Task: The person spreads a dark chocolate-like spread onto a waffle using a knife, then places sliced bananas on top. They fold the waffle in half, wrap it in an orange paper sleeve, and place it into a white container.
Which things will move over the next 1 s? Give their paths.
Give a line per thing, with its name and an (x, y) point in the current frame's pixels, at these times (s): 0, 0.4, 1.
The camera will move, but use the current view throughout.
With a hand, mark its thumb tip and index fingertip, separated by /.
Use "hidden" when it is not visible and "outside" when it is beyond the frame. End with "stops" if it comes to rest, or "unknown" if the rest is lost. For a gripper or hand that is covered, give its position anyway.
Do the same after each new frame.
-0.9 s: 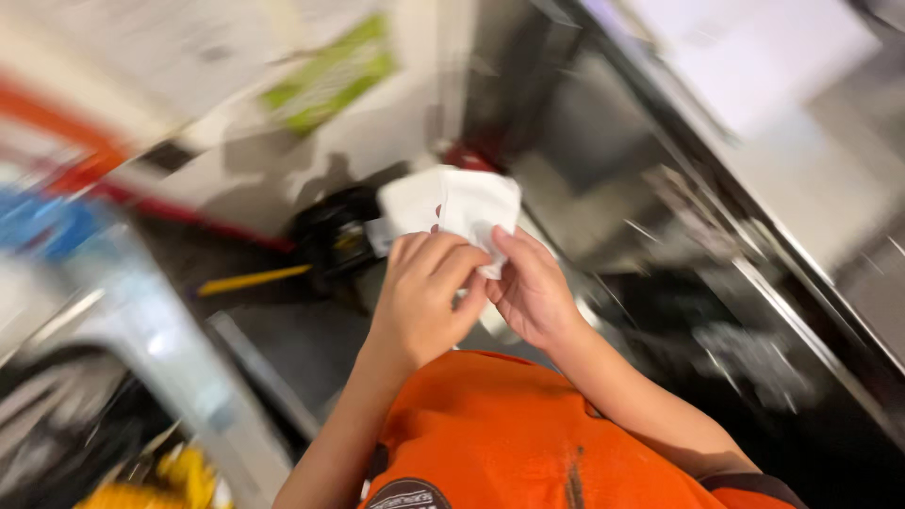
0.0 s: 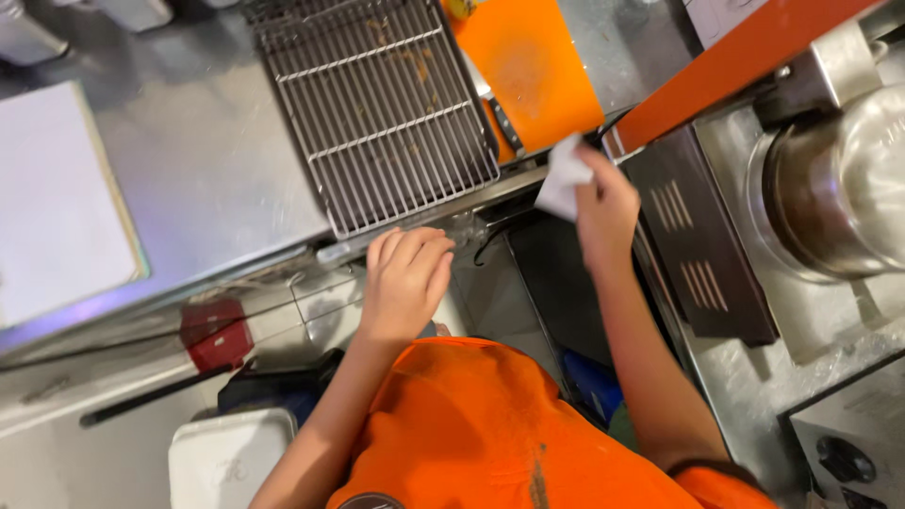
white paper napkin: (564, 178) (581, 26) (551, 85)
left hand: (449, 257)/(449, 246) (571, 177)/(568, 139) (537, 140)/(531, 98)
right hand: (583, 187)/(580, 153) (588, 61)/(580, 24) (545, 111)/(554, 60)

